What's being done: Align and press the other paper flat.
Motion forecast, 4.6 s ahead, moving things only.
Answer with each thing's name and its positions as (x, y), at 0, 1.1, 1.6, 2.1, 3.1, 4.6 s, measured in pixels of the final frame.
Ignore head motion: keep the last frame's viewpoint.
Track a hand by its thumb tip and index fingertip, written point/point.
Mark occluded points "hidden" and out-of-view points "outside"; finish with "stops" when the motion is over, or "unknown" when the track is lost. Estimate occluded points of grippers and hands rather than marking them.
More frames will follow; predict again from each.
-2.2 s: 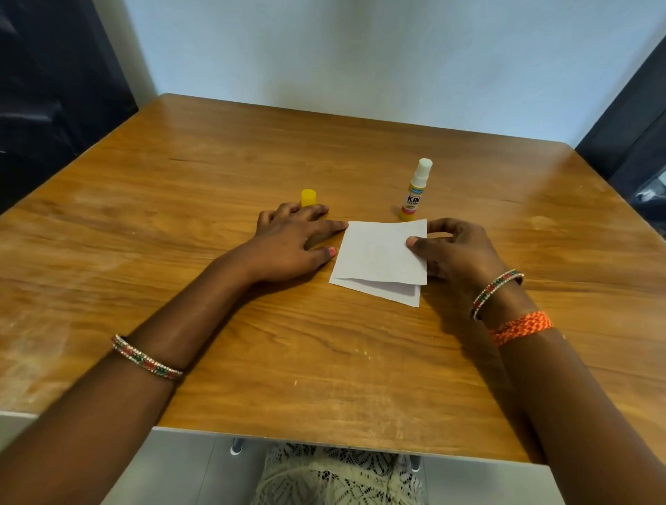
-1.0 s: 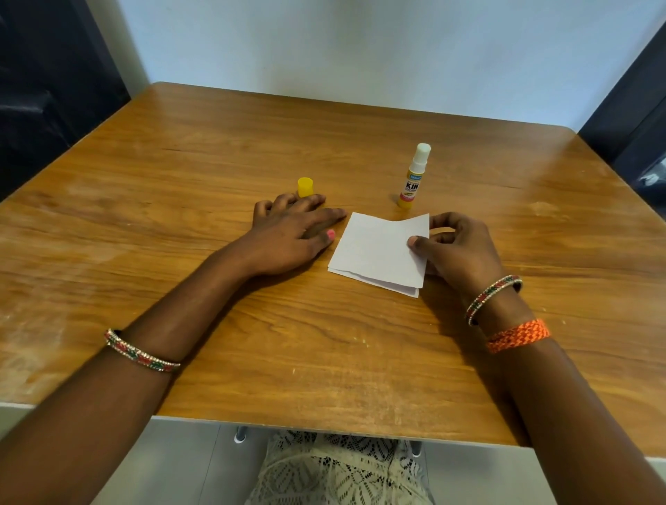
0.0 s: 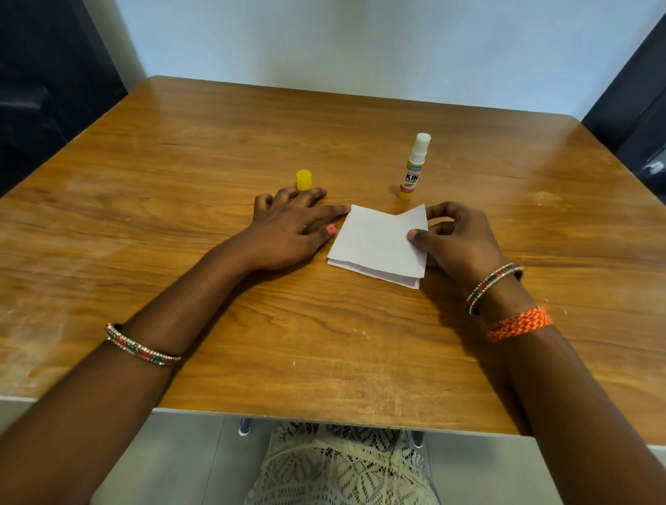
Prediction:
left hand: (337, 225)/(353, 202) (347, 232)/(352, 192) (346, 229)/(359, 206) (353, 238)/(359, 205) (354, 231)/(358, 200) (362, 239)/(374, 206)
right hand: (405, 230)/(417, 211) (410, 228)/(419, 206) (409, 226)/(421, 204) (406, 228)/(421, 203) (415, 224)/(419, 216) (352, 275)/(362, 231)

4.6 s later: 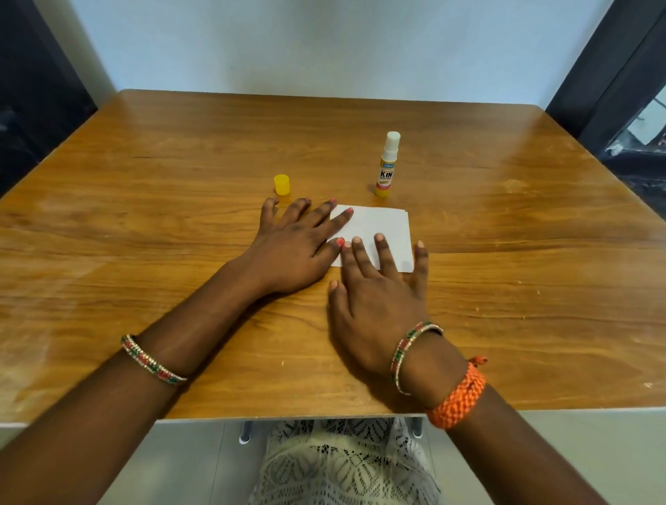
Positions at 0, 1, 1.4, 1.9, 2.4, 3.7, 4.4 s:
white paper sheet: (371, 235) (371, 235) (371, 235) (371, 235) (364, 227) (502, 242) (504, 244)
left hand: (342, 238)/(352, 205) (349, 240)/(345, 200) (349, 241)/(334, 196) (352, 242)/(334, 197) (350, 240)/(335, 197) (438, 260)/(445, 233) (348, 153)/(366, 150)
right hand: (333, 274)/(341, 230) (375, 230)/(381, 199) (381, 247)/(396, 212) (384, 236)/(403, 230) (371, 239)/(384, 231) (518, 251)/(509, 233) (421, 184)/(429, 167)

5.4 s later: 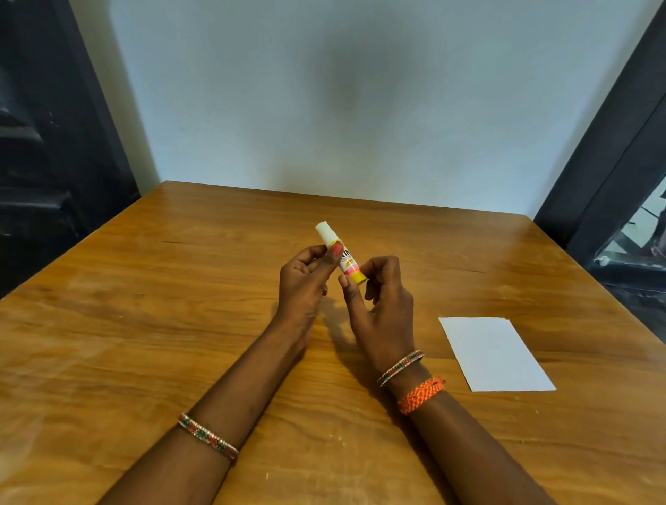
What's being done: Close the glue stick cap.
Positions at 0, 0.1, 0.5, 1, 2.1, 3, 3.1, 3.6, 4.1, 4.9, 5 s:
right hand: (339, 276)/(358, 269) (339, 276)/(357, 274) (349, 280)/(357, 271) (346, 274)/(358, 268) (351, 278)/(363, 271) (361, 268)/(357, 270) (356, 276)/(363, 269) (364, 265)/(355, 272) (371, 259)/(347, 276) (367, 263)/(362, 268) (363, 269)/(371, 270)

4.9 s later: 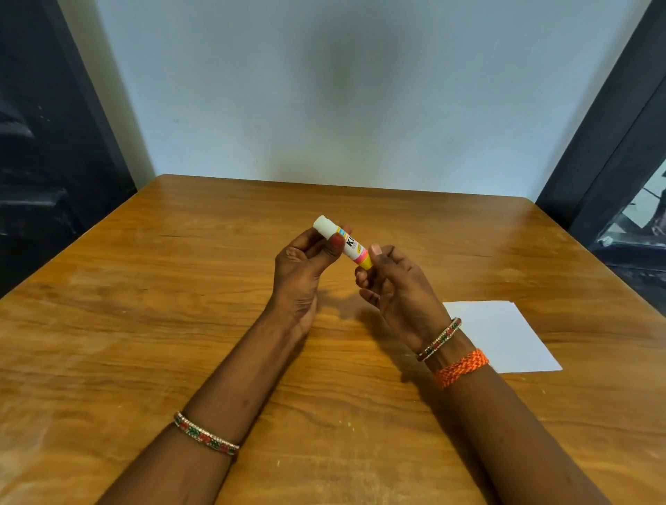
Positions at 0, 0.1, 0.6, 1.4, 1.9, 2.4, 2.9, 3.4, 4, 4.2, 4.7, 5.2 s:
glue stick: (344, 243) (344, 244) (345, 244) (345, 245) (325, 236) (266, 256) (279, 267) (285, 275) (287, 277) (285, 276) stops
yellow glue stick cap: hidden hidden hidden hidden hidden (290, 263) (334, 277) (324, 267) (315, 274) (312, 273) (309, 279) (308, 281)
left hand: (342, 243)/(340, 224) (343, 241)/(339, 225) (343, 243)/(342, 226) (343, 243)/(338, 224) (339, 240)/(324, 213) (270, 252)/(269, 236) (278, 265)/(289, 244) (295, 277)/(300, 263) (299, 281)/(303, 264) (296, 278)/(300, 262) (295, 281)/(298, 265) (297, 284)/(301, 267)
right hand: (371, 249)/(366, 255) (367, 256)/(375, 256) (371, 253)/(367, 255) (372, 246)/(353, 258) (352, 266)/(354, 248) (284, 268)/(291, 249) (320, 278)/(319, 258) (317, 281)/(316, 249) (318, 280)/(311, 254) (318, 281)/(315, 258) (315, 287)/(311, 266) (311, 291)/(312, 271)

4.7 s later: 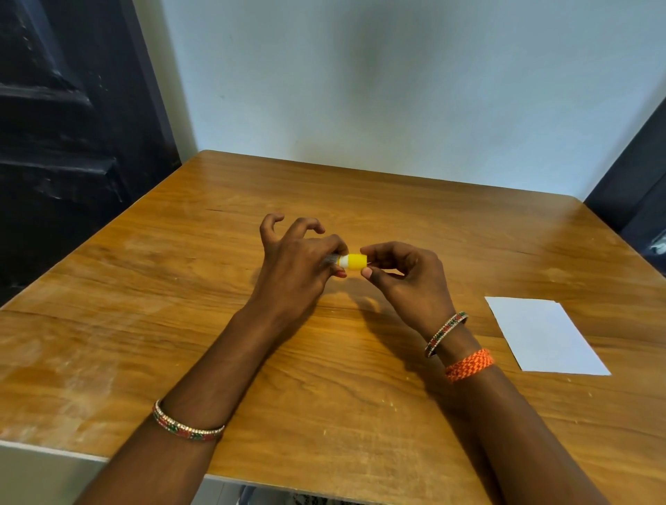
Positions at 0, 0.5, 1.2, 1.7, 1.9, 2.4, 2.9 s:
white paper sheet: (545, 335) (545, 335) (545, 335) (545, 335) (545, 335) (451, 256) (443, 239)
glue stick: (334, 261) (330, 261) (344, 270) (365, 277) (385, 284) (378, 229) (380, 223)
yellow glue stick cap: (357, 261) (356, 263) (364, 271) (384, 271) (405, 275) (381, 210) (383, 206)
left hand: (342, 262)/(346, 246) (344, 265)/(349, 248) (350, 277)/(363, 255) (380, 277)/(389, 253) (399, 290)/(408, 272) (386, 224)/(380, 205) (390, 233)/(379, 197)
right hand: (362, 269)/(360, 248) (359, 273)/(360, 253) (368, 282)/(369, 262) (396, 268)/(396, 253) (499, 301)/(495, 296) (429, 266)/(426, 262) (422, 253)/(426, 227)

